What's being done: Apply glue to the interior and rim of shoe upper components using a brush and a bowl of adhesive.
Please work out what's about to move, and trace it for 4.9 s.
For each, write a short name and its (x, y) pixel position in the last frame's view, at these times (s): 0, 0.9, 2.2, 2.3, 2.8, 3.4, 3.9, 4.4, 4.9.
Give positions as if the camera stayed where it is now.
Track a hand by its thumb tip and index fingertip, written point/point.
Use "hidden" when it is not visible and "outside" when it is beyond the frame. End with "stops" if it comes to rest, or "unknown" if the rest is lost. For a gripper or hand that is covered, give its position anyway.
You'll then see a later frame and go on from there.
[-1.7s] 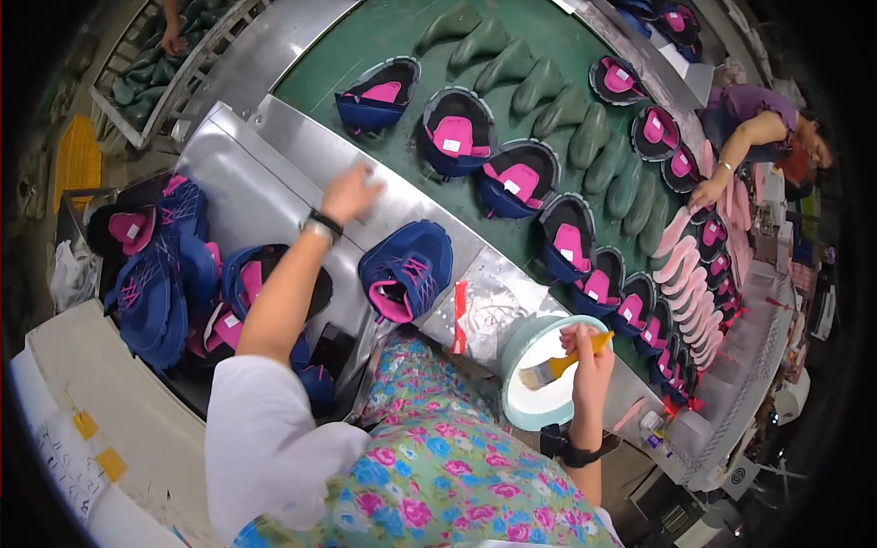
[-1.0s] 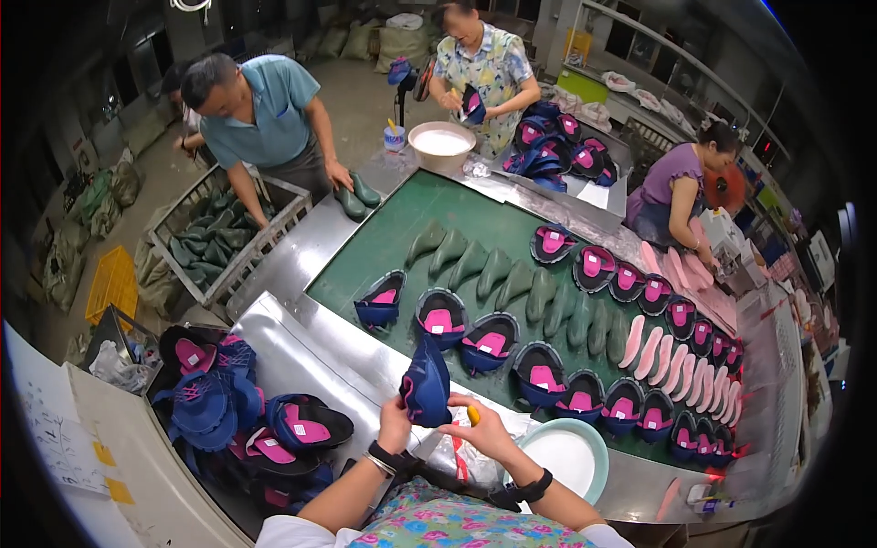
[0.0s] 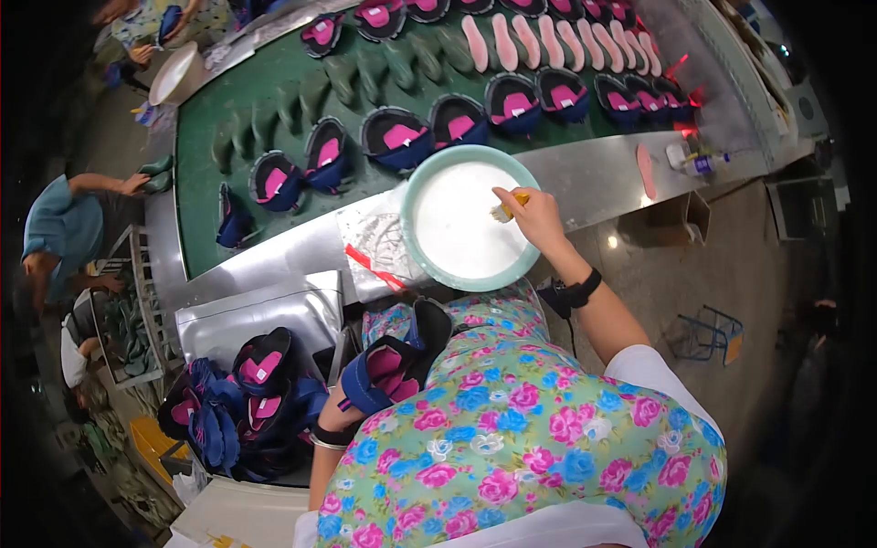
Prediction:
yellow-handled glue brush: (511, 205) (485, 217) (362, 266) (357, 266) (462, 233) (376, 225) (330, 224) (322, 246) (315, 254)
navy shoe upper with pink lining: (395, 359) (430, 276) (395, 302) (397, 304) (385, 286) (209, 249) (207, 233) stops
navy shoe upper with pink lining: (263, 360) (263, 360) (263, 360) (263, 360) (263, 360) (263, 360) (233, 354) (249, 358) (257, 336)
left hand: (383, 372)/(389, 348) (398, 283)/(399, 261) (363, 290)/(376, 277) (368, 291)/(379, 282) (353, 288)/(360, 273) (218, 269)/(207, 268) (242, 355)/(234, 349) (247, 377)/(244, 380) (271, 240)/(282, 233)
right hand: (497, 198)/(507, 204) (490, 222)/(492, 215) (377, 279)/(360, 268) (374, 273)/(358, 262) (456, 217)/(466, 228) (371, 204)/(380, 217) (318, 202)/(328, 221) (311, 257)/(311, 256) (306, 265)/(322, 260)

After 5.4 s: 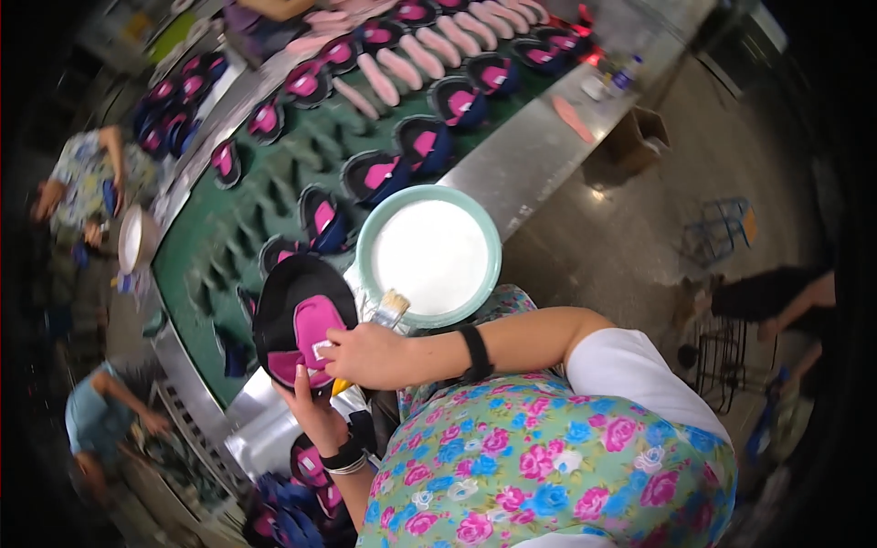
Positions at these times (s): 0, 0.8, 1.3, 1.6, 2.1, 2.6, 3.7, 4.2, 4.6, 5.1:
yellow-handled glue brush: (367, 342) (407, 383) (455, 255) (445, 257) (419, 271) (421, 323) (337, 329) (371, 309) (343, 301) (320, 347)
navy shoe upper with pink lining: (304, 322) (331, 376) (401, 398) (390, 362) (391, 342) (353, 326) (370, 374) (364, 385) (251, 421) (220, 368)
left hand: (291, 377)/(281, 360) (331, 437)/(308, 418) (388, 419)/(369, 395) (381, 384)/(377, 381) (377, 362)/(361, 337) (353, 357)/(337, 339) (349, 374)/(359, 381) (340, 390)/(345, 378) (259, 440)/(256, 428) (243, 388)/(237, 388)
right hand: (346, 374)/(337, 366) (402, 423)/(379, 411) (443, 255)/(452, 255) (440, 264)/(440, 254) (417, 272)/(421, 266) (409, 315)/(425, 317) (340, 334)/(337, 327) (362, 306)/(377, 308) (332, 285)/(341, 292) (310, 336)/(320, 343)

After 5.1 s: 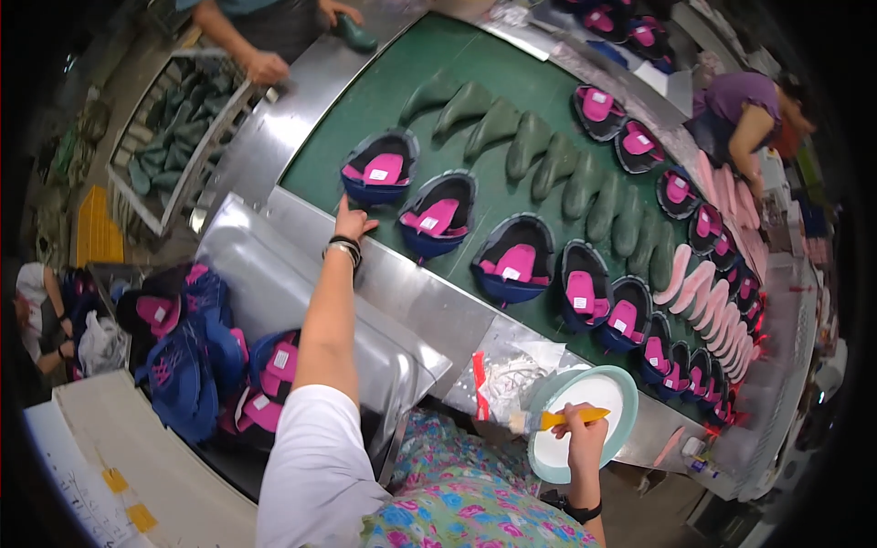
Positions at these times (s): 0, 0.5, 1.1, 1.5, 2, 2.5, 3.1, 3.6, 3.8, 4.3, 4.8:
yellow-handled glue brush: (562, 418) (516, 366) (418, 440) (570, 459) (574, 432) (585, 457) (573, 493) (614, 463) (551, 517) (559, 467) (526, 402)
navy shoe upper with pink lining: (278, 363) (295, 353) (363, 395) (427, 490) (465, 496) (540, 489) (556, 460) (505, 469) (500, 509) (480, 477) (450, 454)
left hand: (361, 211)/(352, 195) (274, 331)/(268, 323) (339, 403)/(324, 359) (393, 457)/(387, 420) (429, 469)/(436, 434) (499, 458)/(504, 444) (505, 432)/(517, 396) (460, 419)/(476, 415) (480, 456)/(499, 434) (443, 427)/(452, 426) (416, 402)/(427, 388)
right hand: (571, 404)/(563, 413) (500, 362)/(496, 369) (399, 447)/(383, 428) (549, 461)/(544, 448) (571, 432)/(576, 427) (584, 467)/(590, 455) (579, 492)/(573, 488) (611, 465)/(612, 459) (552, 522)/(556, 513) (562, 463)/(561, 463) (522, 405)/(525, 399)

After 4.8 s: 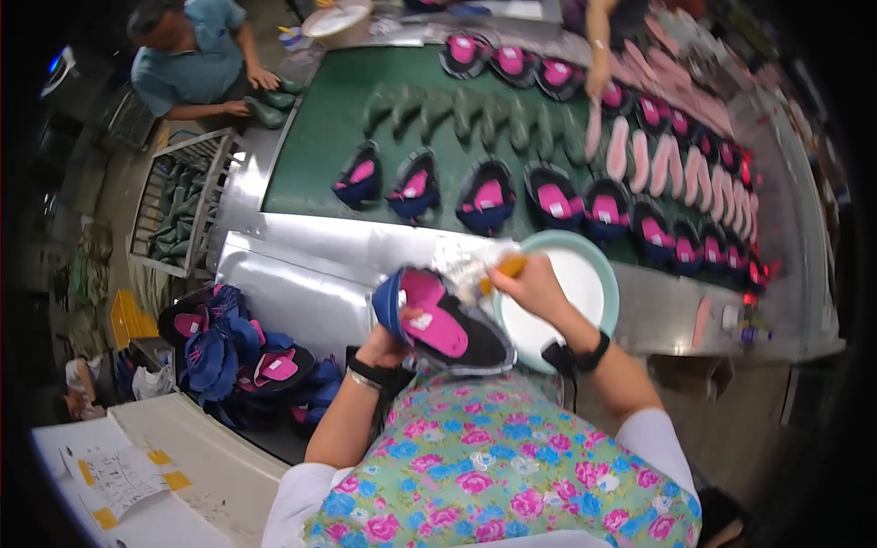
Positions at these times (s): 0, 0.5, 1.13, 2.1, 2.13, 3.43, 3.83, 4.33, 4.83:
yellow-handled glue brush: (499, 273) (508, 261) (488, 263) (491, 271) (490, 271) (488, 274) (484, 279) (460, 283) (333, 321)
navy shoe upper with pink lining: (441, 321) (306, 231) (299, 177) (322, 179) (321, 179) (332, 179) stops
navy shoe upper with pink lining: hidden hidden hidden hidden hidden hidden hidden (309, 325) (276, 310)
left hand: (416, 310)/(426, 302) (300, 254)/(295, 244) (308, 189)/(289, 183) (319, 202)/(317, 198) (319, 202)/(316, 197) (199, 392)/(193, 366) (125, 405)/(110, 390) (275, 310)/(273, 302) (238, 292)/(239, 288)
right hand: (493, 273)/(500, 274) (514, 246)/(515, 257) (489, 249)/(493, 258) (492, 259)/(495, 269) (492, 259)/(495, 269) (473, 246)/(475, 267) (469, 257)/(469, 269) (440, 276)/(443, 283) (340, 315)/(311, 305)

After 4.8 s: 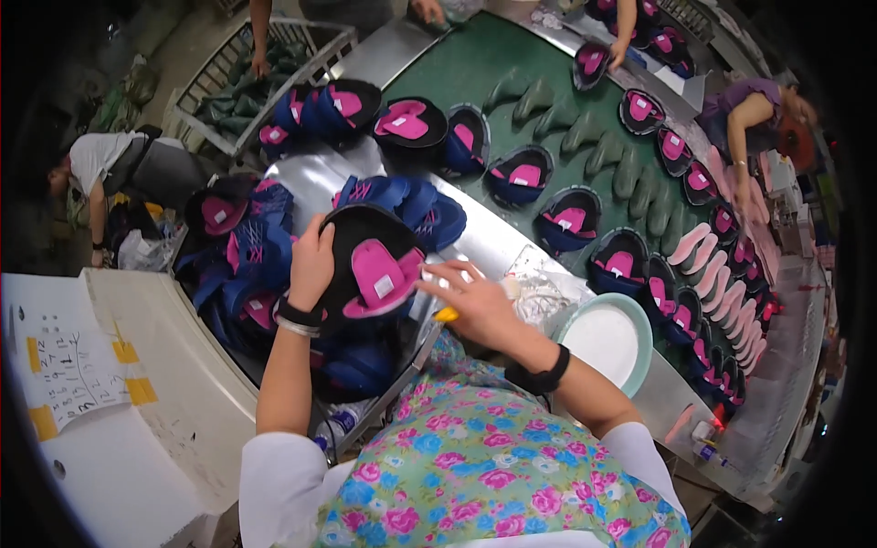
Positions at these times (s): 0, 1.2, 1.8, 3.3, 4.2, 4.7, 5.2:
yellow-handled glue brush: (447, 315) (593, 378) (622, 381) (610, 341) (600, 322) (572, 300) (556, 286)
navy shoe upper with pink lining: (370, 267) (503, 391) (554, 379) (549, 373) (389, 123) (423, 103) (431, 119)
navy shoe upper with pink lining: (410, 126) (410, 126) (410, 126) (410, 126) (410, 126) (410, 126) (416, 143)
left hand: (333, 228)/(333, 220) (480, 390)/(495, 353) (542, 372)/(558, 339) (551, 337)/(574, 341) (363, 138)/(362, 124) (402, 118)/(403, 107) (410, 137)/(410, 130)
right hand: (454, 311)/(431, 289) (589, 379)/(594, 377) (622, 386)/(625, 379) (607, 353)/(606, 337) (618, 312)/(608, 320) (586, 289)/(579, 298) (572, 275)/(566, 284)

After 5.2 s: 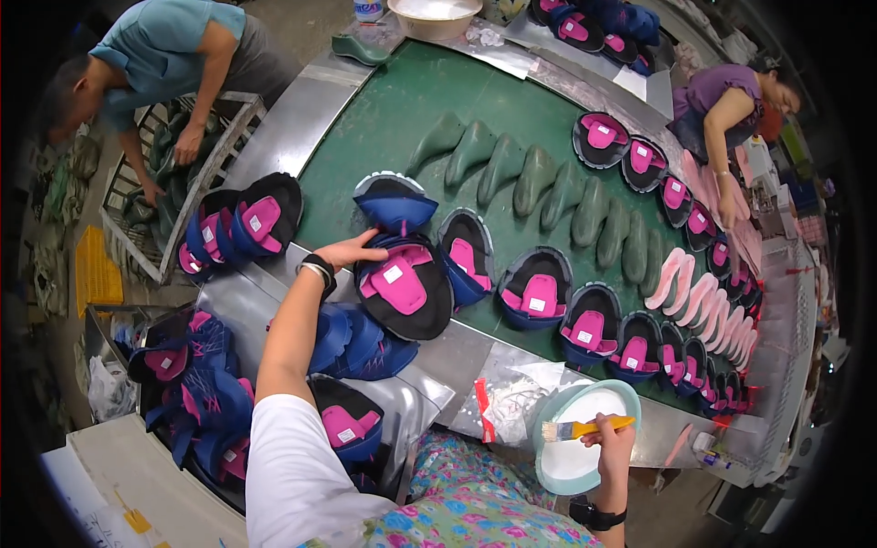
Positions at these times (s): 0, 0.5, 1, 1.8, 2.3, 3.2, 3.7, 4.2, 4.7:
yellow-handled glue brush: (586, 427) (588, 431) (577, 431) (561, 439) (557, 438) (365, 430) (515, 472) (559, 444) (560, 469)
navy shoe upper with pink lining: (403, 285) (352, 283) (243, 388) (239, 399) (239, 399) hidden hidden hidden hidden
navy shoe upper with pink lining: hidden hidden hidden (300, 313) (287, 264) (343, 357) (381, 416) (415, 474) (480, 450)
nested stack of navy shoe uppers: (356, 345) (356, 345) (356, 345) (346, 322) (264, 332) (274, 350) stops
left hand: (385, 254)/(379, 230) (332, 243)/(324, 226) (221, 385)/(189, 358) (361, 371)/(366, 323) (244, 277)/(249, 253) (275, 363)/(298, 352) (355, 447)/(349, 408) (418, 473)/(427, 446) (464, 454)/(473, 440)
right hand: (602, 414)/(595, 422) (604, 416)/(595, 424) (595, 417)/(585, 425) (580, 426)/(571, 432) (573, 421)/(564, 427) (368, 435)/(352, 408) (493, 468)/(484, 457) (556, 444)/(561, 440) (558, 479)/(564, 467)

